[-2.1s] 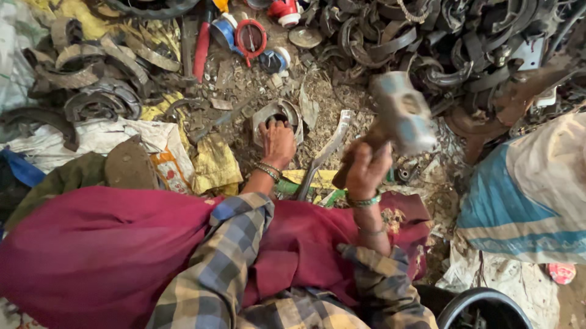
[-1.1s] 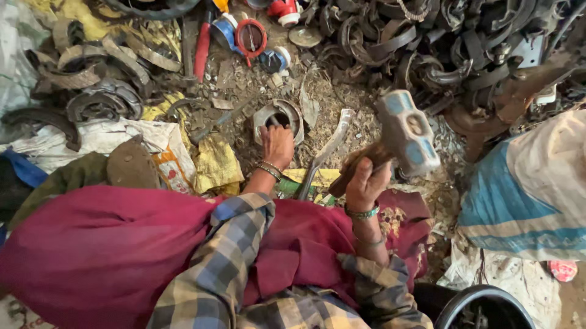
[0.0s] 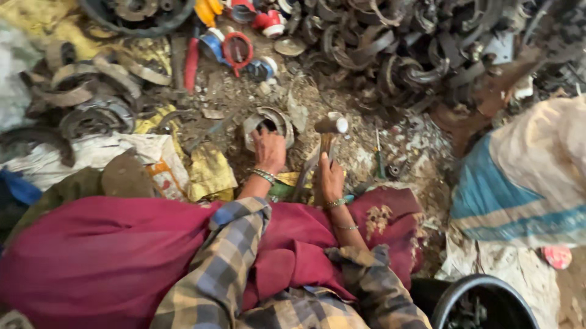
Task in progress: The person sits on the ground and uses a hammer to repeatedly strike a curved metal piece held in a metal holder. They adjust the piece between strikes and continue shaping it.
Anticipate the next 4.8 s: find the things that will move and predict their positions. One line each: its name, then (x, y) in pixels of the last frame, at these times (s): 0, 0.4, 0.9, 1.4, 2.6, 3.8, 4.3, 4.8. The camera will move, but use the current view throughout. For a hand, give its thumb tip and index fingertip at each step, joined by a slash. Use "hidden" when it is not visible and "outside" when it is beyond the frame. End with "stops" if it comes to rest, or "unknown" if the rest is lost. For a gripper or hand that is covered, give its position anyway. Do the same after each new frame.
wooden-handled hammer: (327, 140) (393, 162) (397, 173) (286, 170) stops
curved machete: (309, 166) (309, 166) (309, 166) (323, 156) (341, 152) (441, 169) (429, 111) (397, 75)
curved metal brake shoe: (277, 118) (279, 122) (281, 122) (281, 120) (261, 116) (267, 125) stops
left hand: (279, 144)/(278, 145) (276, 144)/(275, 139) (279, 145)/(280, 132) (289, 151)/(281, 151) (266, 124)/(258, 105) (261, 121)/(262, 128) (263, 124)/(262, 129) (265, 120)/(267, 130)
right hand: (324, 156)/(320, 169) (344, 154)/(340, 162) (348, 168)/(363, 163) (303, 178)/(315, 183) (328, 163)/(326, 167) (340, 150)/(342, 147) (358, 136)/(359, 130) (357, 130)/(354, 130)

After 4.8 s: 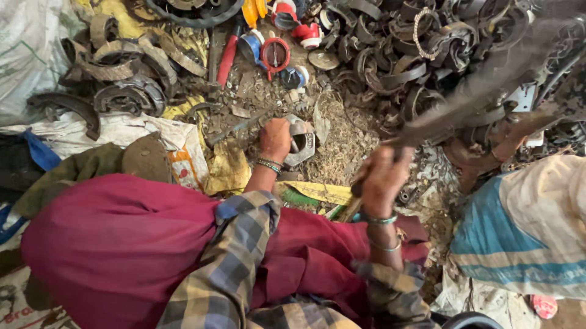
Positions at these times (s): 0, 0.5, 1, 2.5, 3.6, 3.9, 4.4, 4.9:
curved machete: (453, 108) (394, 100) (337, 134) (493, 160) (485, 99) (312, 143) (323, 138) (468, 120)
right hand: (386, 150)/(382, 150) (360, 162)/(356, 165) (330, 168)/(332, 171) (379, 150)/(368, 152) (391, 146)/(386, 144) (315, 170)/(318, 170) (322, 167)/(325, 170) (362, 151)/(357, 150)

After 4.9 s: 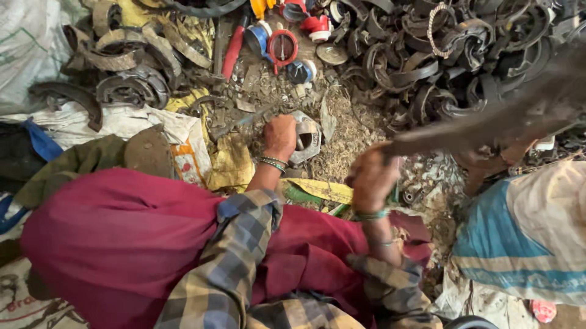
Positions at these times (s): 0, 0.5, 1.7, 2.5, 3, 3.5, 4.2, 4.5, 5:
curved machete: (481, 123) (503, 121) (479, 116) (332, 148) (331, 138) (445, 158) (330, 141) (475, 120) (388, 115)
left hand: (291, 122)/(288, 128) (291, 119)/(288, 126) (295, 122)/(293, 128) (295, 128)/(293, 132) (297, 131)/(294, 134) stops
right hand: (369, 150)/(364, 149) (388, 149)/(383, 146) (379, 155)/(377, 153) (326, 173)/(331, 173) (331, 168)/(331, 169) (358, 166)/(356, 166) (328, 170)/(330, 174) (394, 161)/(387, 160) (361, 166)/(358, 168)

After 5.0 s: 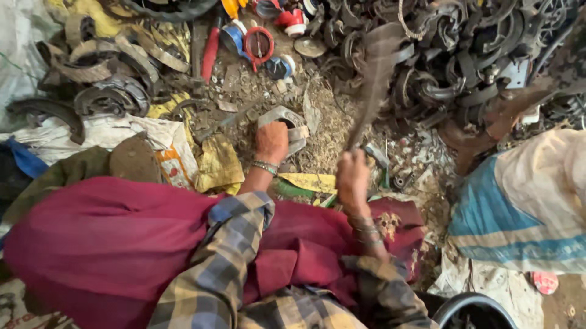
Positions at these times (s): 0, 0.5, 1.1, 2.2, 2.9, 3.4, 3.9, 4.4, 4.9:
curved machete: (369, 105) (336, 133) (364, 111) (329, 134) (347, 132) (337, 148) (335, 149) (345, 146) (342, 142)
left hand: (285, 133)/(283, 137) (282, 130)/(281, 133) (282, 130)/(279, 133) (281, 127)/(280, 130) (282, 129)/(279, 133) (294, 143)/(286, 129) (293, 121)/(295, 124) (293, 122)/(293, 124) (294, 114)/(293, 120)
right hand: (348, 159)/(345, 161) (325, 164)/(327, 171) (340, 160)/(338, 163) (324, 159)/(326, 162) (330, 163)/(330, 172) (323, 164)/(323, 171) (335, 160)/(322, 164) (341, 163)/(336, 162) (326, 169)/(327, 167)

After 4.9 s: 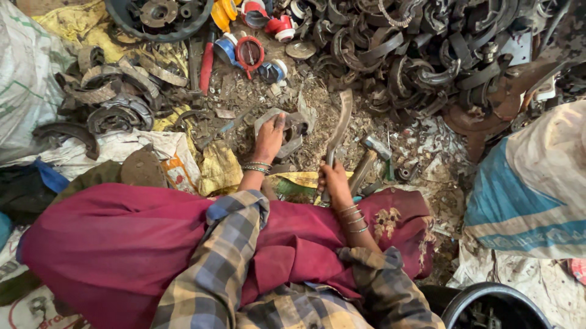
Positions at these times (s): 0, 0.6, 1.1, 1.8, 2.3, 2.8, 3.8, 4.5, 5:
curved machete: (336, 137) (322, 126) (313, 139) (316, 133) (313, 133) (431, 107) (495, 116) (461, 83) (367, 96)
curved metal brake shoe: (287, 127) (299, 133) (296, 134) (299, 136) (300, 133) (300, 133) (302, 136) (291, 128) (289, 125)
left hand: (284, 115)/(286, 121) (300, 120)/(290, 140) (286, 113)/(286, 138) (291, 115)/(285, 134) (295, 115)/(289, 140) (294, 115)/(288, 135) (297, 119)/(289, 140) (285, 111)/(280, 135) (284, 111)/(280, 134)
right hand: (323, 166)/(323, 163) (317, 180)/(325, 170) (313, 186)/(318, 180) (312, 178)/(321, 176) (322, 172)/(328, 168) (344, 167)/(345, 162) (399, 154)/(400, 150) (365, 153)/(370, 149) (348, 167)/(350, 161)

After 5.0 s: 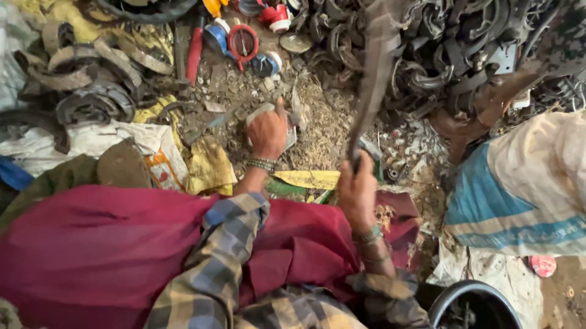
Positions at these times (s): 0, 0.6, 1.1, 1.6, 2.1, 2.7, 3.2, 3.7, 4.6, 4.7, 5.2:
curved machete: (371, 96) (316, 121) (319, 136) (413, 103) (488, 176) (495, 191) (498, 127) (384, 81) (406, 112) (313, 124) (437, 128)
curved metal brake shoe: (287, 120) (292, 125) (288, 120) (292, 125) (292, 125) (293, 126) (294, 124) (295, 124) (297, 127) stops
right hand: (347, 166)/(349, 160) (319, 173)/(325, 171) (320, 178)/(328, 178) (353, 166)/(358, 166) (383, 160)/(383, 157) (383, 156)/(383, 153) (397, 150)/(399, 143) (361, 152)/(365, 152) (334, 159)/(340, 157) (318, 166)/(325, 163) (344, 152)/(348, 152)

